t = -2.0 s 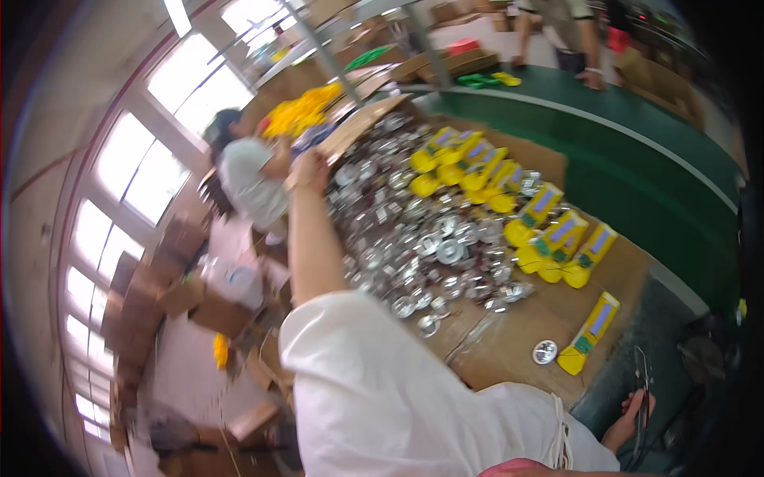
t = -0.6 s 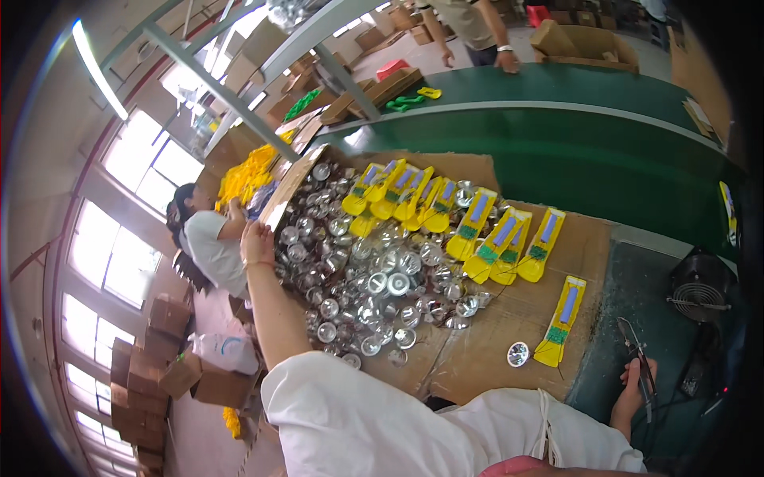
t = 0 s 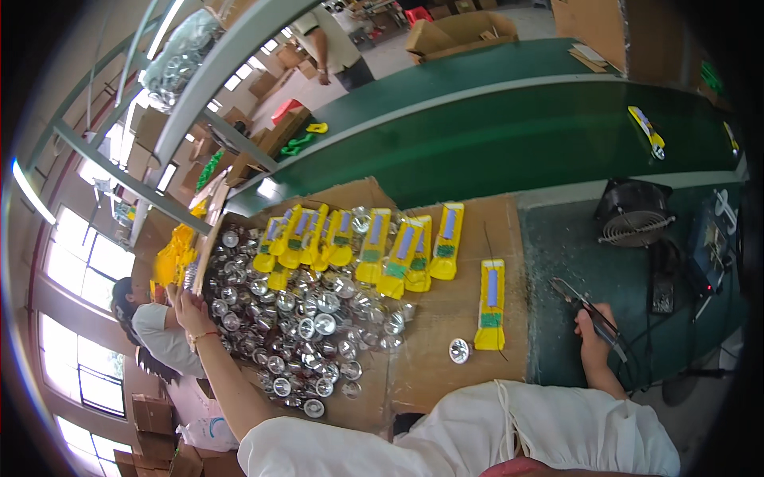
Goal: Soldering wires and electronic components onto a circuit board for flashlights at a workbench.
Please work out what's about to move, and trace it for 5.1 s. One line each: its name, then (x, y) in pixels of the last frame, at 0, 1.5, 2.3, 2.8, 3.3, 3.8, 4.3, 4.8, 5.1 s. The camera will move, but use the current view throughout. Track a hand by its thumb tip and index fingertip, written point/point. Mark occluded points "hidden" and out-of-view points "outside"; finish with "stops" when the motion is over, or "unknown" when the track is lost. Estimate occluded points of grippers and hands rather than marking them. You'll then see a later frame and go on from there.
soldering iron with solder feeder: (600, 324) (580, 347) (562, 358) (562, 354) (573, 355) (588, 348) (600, 342) (602, 330) (600, 334)
yellow flashlight housing with circuit board: (448, 241) (448, 241) (448, 241) (448, 241) (448, 241) (448, 241) (448, 241) (498, 295) (496, 300)
silver LED reflector cup: (460, 351) (459, 340) (464, 339) (461, 338) (461, 339) (490, 184) stops
left hand: (184, 289)/(182, 281) (478, 333)/(475, 331) (482, 334)/(478, 333) (479, 335)/(476, 334) (479, 334)/(476, 335) (468, 329)/(459, 314) (475, 184)/(456, 168) (510, 291)/(493, 263) (420, 310)/(408, 306)
right hand: (582, 309)/(585, 310) (557, 343)/(567, 336) (537, 353)/(546, 346) (535, 350)/(543, 343) (548, 349)/(556, 342) (569, 340)/(575, 335) (580, 331)/(585, 329) (586, 318)/(590, 315) (581, 323)/(584, 322)

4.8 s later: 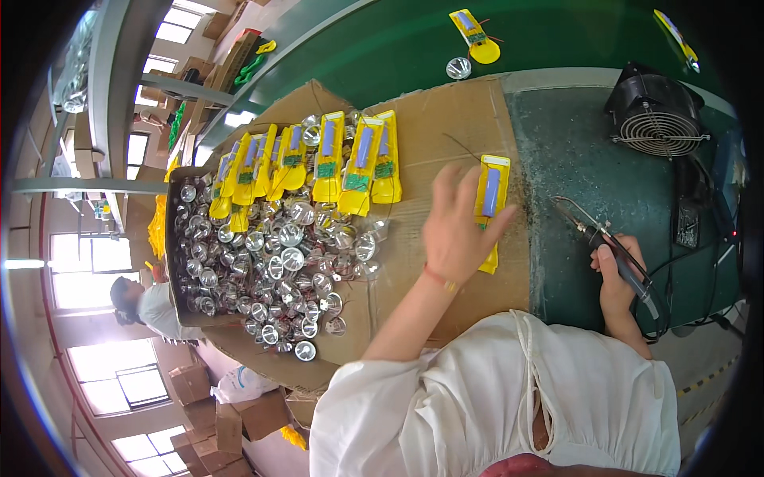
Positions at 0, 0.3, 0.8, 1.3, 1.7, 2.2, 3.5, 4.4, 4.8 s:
soldering iron with solder feeder: (621, 262) (617, 267) (616, 264) (617, 254) (624, 242) (605, 274) (573, 286) (577, 296) (575, 296)
silver LED reflector cup: hidden hidden (437, 255) (446, 255) (453, 255) (453, 277) (444, 264) (451, 265) (456, 273)
left hand: (505, 206)/(480, 171) (400, 232)/(384, 229) (442, 267)/(408, 242) (442, 248)/(434, 239) (442, 239)/(439, 229) (445, 247)/(442, 245) (468, 250)/(467, 251) (473, 252)/(471, 248) (474, 252)/(472, 247)
right hand: (602, 245)/(605, 241) (595, 249)/(598, 248) (596, 246)/(599, 243) (597, 238)/(597, 237) (607, 230)/(605, 229) (582, 264)/(591, 254) (544, 273)/(550, 269) (547, 282)/(554, 277) (544, 283)/(553, 281)

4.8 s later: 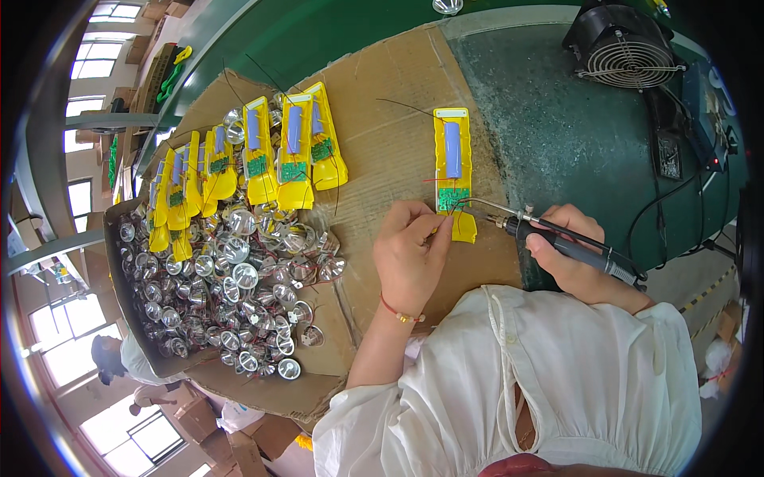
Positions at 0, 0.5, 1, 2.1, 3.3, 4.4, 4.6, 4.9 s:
soldering iron with solder feeder: (571, 247) (579, 236) (615, 208) (607, 145) (592, 128) (618, 171) (616, 172) (617, 178)
yellow flashlight housing with circuit board: (295, 153) (295, 153) (295, 153) (389, 142) (432, 220) stops
silver LED reflector cup: (426, 247) (433, 258) (439, 268) hidden (411, 18) stops
left hand: (443, 219)/(440, 214) (444, 216)/(441, 216) (440, 218)/(435, 223) (400, 97)/(363, 88) outside/(189, 457) (256, 318)/(246, 311) (256, 324)/(245, 319) (242, 332)/(241, 330)
right hand: (533, 238)/(542, 234) (550, 225)/(557, 217) (592, 196)/(595, 191) (593, 137)/(589, 137) (564, 113)/(560, 114) (601, 154)/(591, 155) (593, 153)/(585, 154) (594, 160)/(589, 159)

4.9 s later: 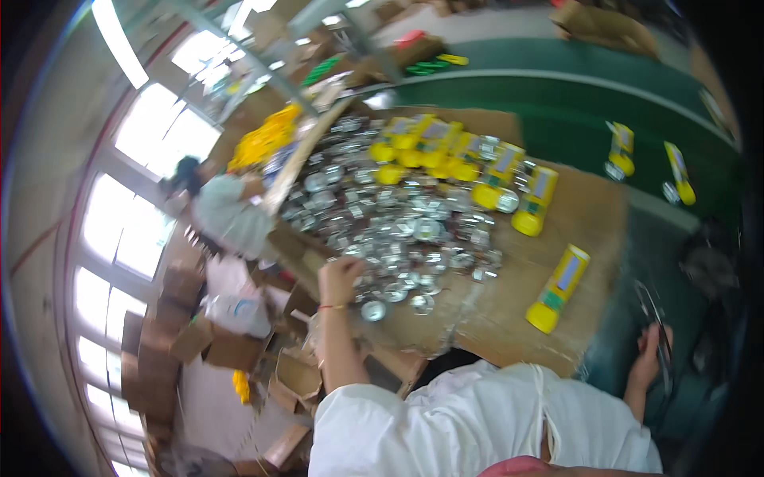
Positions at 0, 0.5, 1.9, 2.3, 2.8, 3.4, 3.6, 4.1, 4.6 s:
soldering iron with solder feeder: (663, 346) (654, 348) (597, 352) (600, 358) (602, 360) (599, 358) (598, 357) (604, 357) (634, 353)
silver LED reflector cup: (362, 274) (359, 258) hidden hidden hidden hidden hidden (523, 328) hidden
left hand: (361, 261)/(358, 260) (343, 243)/(344, 241) (529, 306)/(525, 306) (530, 306)/(527, 306) (533, 315)/(531, 305) (534, 310)/(532, 307) (535, 313)/(532, 311) (535, 313)/(533, 311) (530, 317)/(526, 316)
right hand: (656, 325)/(653, 324) (645, 326)/(644, 325) (576, 337)/(583, 337) (585, 343)/(590, 340) (588, 346)/(593, 344) (583, 345)/(590, 343) (580, 343)/(588, 341) (587, 340)/(594, 339) (624, 334)/(627, 338)

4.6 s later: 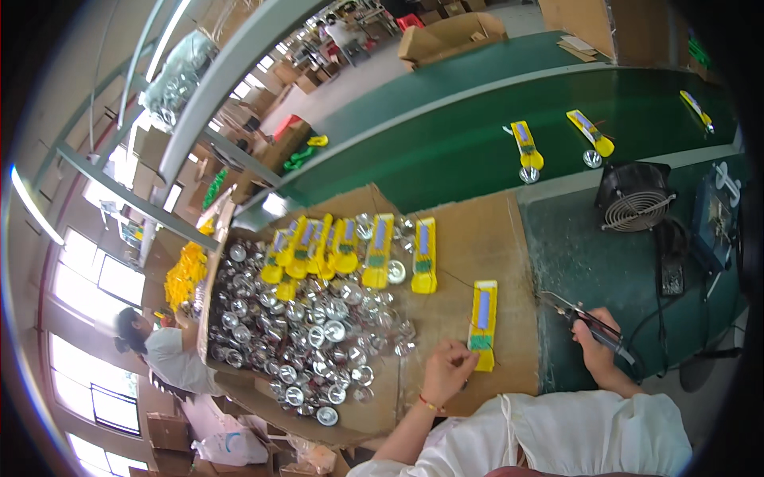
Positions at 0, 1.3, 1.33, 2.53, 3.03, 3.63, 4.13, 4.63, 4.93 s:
soldering iron with solder feeder: (597, 329) (598, 319) (598, 320) (606, 321) (601, 331) (568, 340) (583, 340) (604, 326) (587, 346)
yellow flashlight housing with circuit board: (424, 255) (425, 229) (425, 227) (494, 297) stops
silver LED reflector cup: hidden hidden hidden hidden (446, 319) (473, 363) (473, 363) (468, 353) (472, 353)
left hand: (473, 354)/(469, 355) (433, 240)/(420, 229) (433, 240)/(420, 228) (398, 293)/(396, 290) (432, 305)/(435, 304) (484, 324)/(481, 326) (484, 324)/(481, 328) (482, 334)/(475, 324) (492, 347)/(487, 339)
right hand: (577, 320)/(582, 321) (578, 310)/(581, 309) (579, 310)/(582, 309) (584, 306)/(585, 304) (577, 320)/(581, 317) (538, 335)/(546, 330) (559, 334)/(564, 325) (585, 317)/(590, 310) (561, 341)/(568, 334)

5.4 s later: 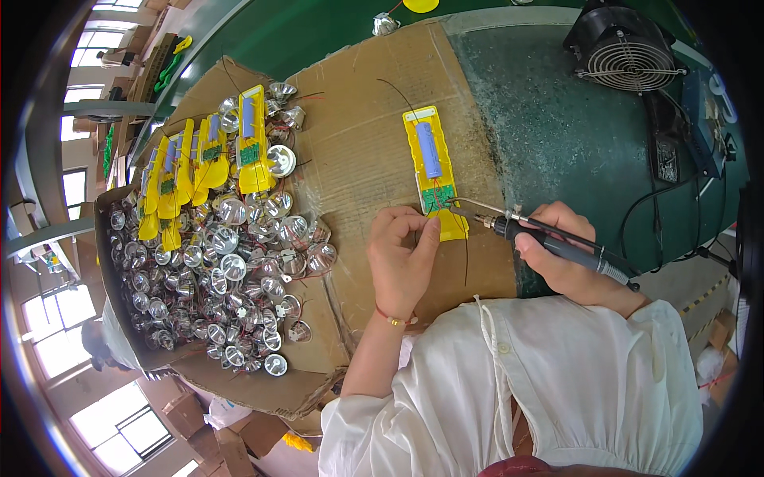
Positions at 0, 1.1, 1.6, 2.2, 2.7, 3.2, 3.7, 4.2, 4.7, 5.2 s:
soldering iron with solder feeder: (559, 247) (584, 215) (597, 217) (591, 211) (592, 212) (578, 222) (545, 228) (557, 224) (540, 218) (549, 214)
yellow flashlight housing with circuit board: (434, 174) (349, 24) outside stops
yellow flashlight housing with circuit board: (253, 140) (253, 140) (258, 110) (419, 150) stops
silver LED reflector cup: hidden (361, 83) (352, 28) stops
silver LED reflector cup: hidden hidden hidden hidden (276, 93) (388, 247) (385, 225) (387, 220) hidden hidden
left hand: (435, 222)/(428, 221) (337, 50)/(332, 63) (276, 84)/(237, 74) (292, 101)/(285, 99) (315, 110)/(311, 106) (392, 203)/(391, 201) (408, 201)/(405, 202) (409, 200)/(405, 202) (411, 193)/(408, 197) (411, 193)/(408, 198)
right hand: (520, 238)/(530, 231) (552, 200)/(557, 197) (561, 196)/(564, 191) (555, 188)/(560, 185) (556, 189)/(561, 185) (539, 211)/(546, 200) (496, 217)/(508, 210) (512, 206)/(523, 204) (496, 208)/(510, 205) (510, 199)/(515, 194)

